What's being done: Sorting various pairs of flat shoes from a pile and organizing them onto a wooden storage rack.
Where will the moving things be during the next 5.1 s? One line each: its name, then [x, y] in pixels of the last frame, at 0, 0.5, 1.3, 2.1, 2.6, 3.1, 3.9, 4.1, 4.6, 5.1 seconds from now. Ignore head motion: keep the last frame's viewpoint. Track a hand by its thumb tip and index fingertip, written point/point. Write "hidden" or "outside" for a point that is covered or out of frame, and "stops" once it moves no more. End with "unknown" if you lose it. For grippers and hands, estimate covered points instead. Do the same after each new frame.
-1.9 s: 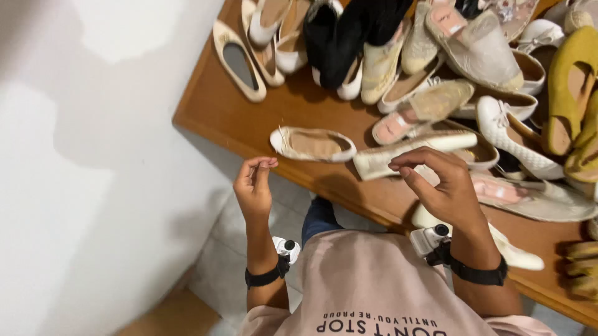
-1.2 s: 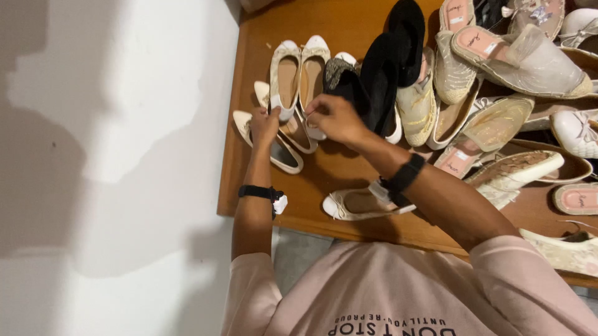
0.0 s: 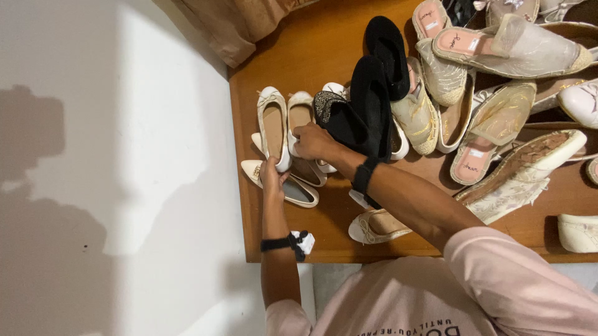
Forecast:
cream ballet flat with white toe cap and bow: [274, 128] [283, 120] outside hidden hidden hidden hidden hidden hidden hidden
cream ballet flat with white toe cap and bow: [301, 121] [316, 95] outside hidden hidden hidden hidden hidden hidden hidden
left hand: [275, 158]/[278, 155] [312, 167]/[291, 143] outside outside outside unknown
right hand: [299, 149]/[296, 139] [332, 163]/[333, 160] outside unknown

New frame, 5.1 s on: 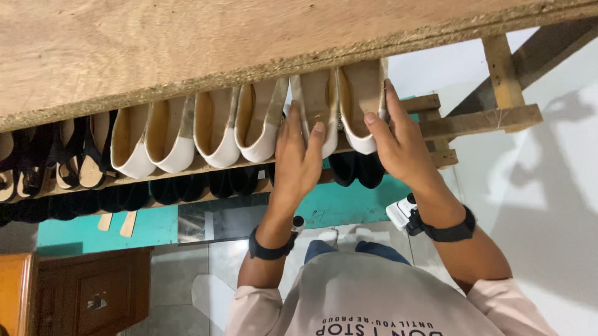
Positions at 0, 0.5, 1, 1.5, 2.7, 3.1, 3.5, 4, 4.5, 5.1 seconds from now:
cream ballet flat with white toe cap and bow: [316, 107] [310, 111] [306, 120] [303, 117] hidden hidden hidden hidden hidden hidden
cream ballet flat with white toe cap and bow: [363, 101] [350, 104] [343, 108] [339, 108] hidden hidden hidden hidden hidden hidden
left hand: [318, 127]/[295, 102] [329, 133]/[304, 104] [323, 134]/[301, 110] [320, 132]/[295, 106] outside outside outside outside unknown
right hand: [372, 119]/[388, 83] [349, 122]/[368, 72] [340, 121]/[351, 71] [338, 120]/[346, 75] outside outside outside outside unknown

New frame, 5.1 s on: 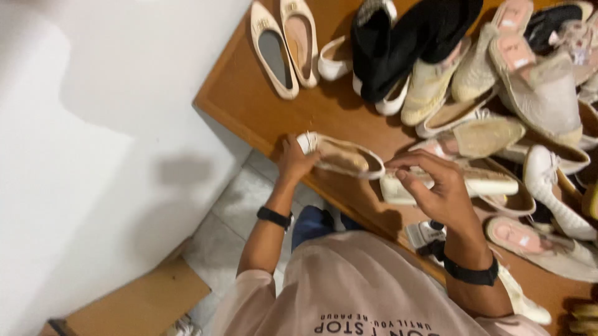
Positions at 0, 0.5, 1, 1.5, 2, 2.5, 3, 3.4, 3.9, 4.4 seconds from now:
cream ballet flat with white toe cap and bow: [340, 156] [317, 163] [322, 165] [317, 163] [313, 155] [332, 126] [333, 122] [329, 120] [356, 138] [462, 229]
cream ballet flat with white toe cap and bow: [337, 56] [337, 56] [358, 78] [357, 47] [373, 98] [385, 108] [395, 114] [379, 130] [411, 167] outside
black loafer with gold embroidered toe: [371, 47] [371, 47] [371, 47] [387, 18] [379, 6] stops
left hand: [320, 153]/[294, 133] [303, 137]/[290, 118] [316, 164]/[306, 167] [308, 159]/[299, 160] [306, 156]/[307, 151] [323, 134]/[330, 114] [322, 132]/[331, 109] [319, 129]/[324, 102] [343, 165]/[353, 131] [442, 292]/[472, 267]
right hand: [400, 172]/[394, 164] [344, 125]/[346, 116] [333, 101]/[350, 87] [385, 66]/[375, 75] [421, 113]/[405, 120] [387, 170]/[412, 142] [379, 176]/[409, 136] [366, 183]/[394, 148] [382, 213]/[418, 188] outside

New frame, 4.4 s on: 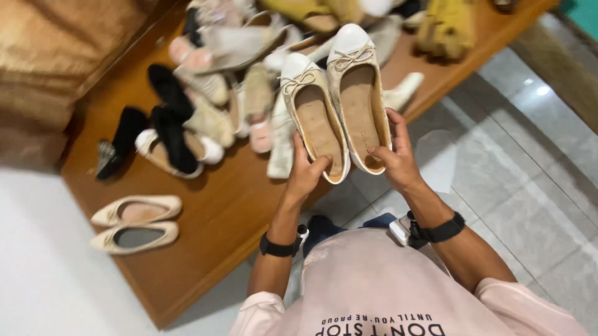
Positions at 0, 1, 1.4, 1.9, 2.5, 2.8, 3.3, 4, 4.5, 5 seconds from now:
cream ballet flat with white toe cap and bow: [315, 117] outside outside outside hidden hidden hidden hidden hidden hidden
cream ballet flat with white toe cap and bow: [359, 98] outside outside outside hidden hidden hidden hidden hidden hidden
left hand: [327, 156]/[312, 126] outside outside outside unknown
right hand: [370, 149]/[384, 109] outside outside outside unknown

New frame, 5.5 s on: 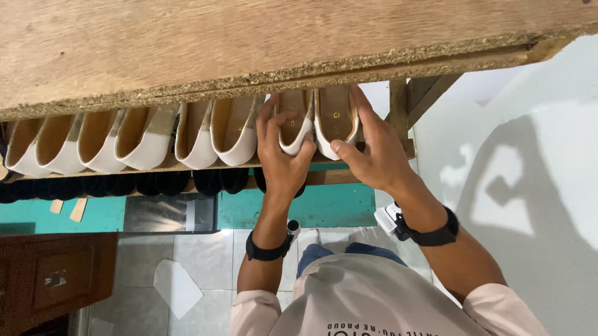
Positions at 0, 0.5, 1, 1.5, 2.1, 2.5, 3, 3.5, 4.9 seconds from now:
left hand: [305, 136]/[294, 116] [305, 134]/[288, 112] [298, 152]/[273, 122] [208, 242]/[197, 231] outside outside outside outside outside
right hand: [337, 143]/[356, 84] [334, 138]/[354, 82] [354, 142]/[372, 99] [267, 216]/[257, 218] outside outside outside outside unknown

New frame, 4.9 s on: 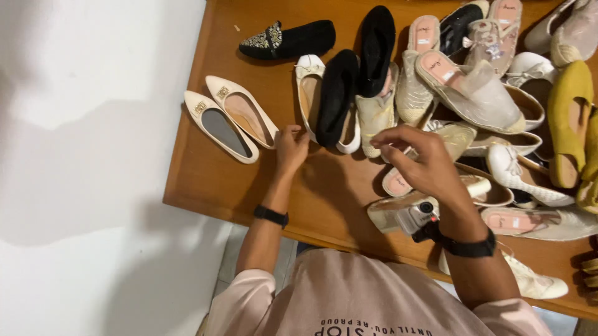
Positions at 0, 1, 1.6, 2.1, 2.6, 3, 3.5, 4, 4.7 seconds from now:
cream ballet flat with white toe cap and bow: [309, 96] [296, 120] [283, 157] [246, 186] [291, 162] [346, 173] [343, 164] [340, 168] [356, 153]
cream ballet flat with white toe cap and bow: [349, 126] [352, 102] [362, 120] [381, 128] [384, 125] [366, 143] [313, 164] [309, 165] [317, 157]
plain black suede flat: [336, 97] [316, 95] [300, 113] [312, 136] stops
left hand: [306, 133]/[298, 128] [285, 148]/[281, 141] [272, 161]/[262, 161] [227, 193]/[219, 194] [271, 183]/[264, 179] [337, 185]/[328, 178] [305, 177]/[301, 174] [297, 179]/[294, 176] [312, 183]/[311, 172]
right hand: [386, 149]/[377, 142] [348, 150]/[351, 146] [376, 134]/[376, 138] [407, 147]/[406, 146] [408, 160]/[409, 156] [377, 183]/[379, 181] [325, 208]/[324, 198] [344, 206]/[358, 190] [370, 197]/[378, 180]

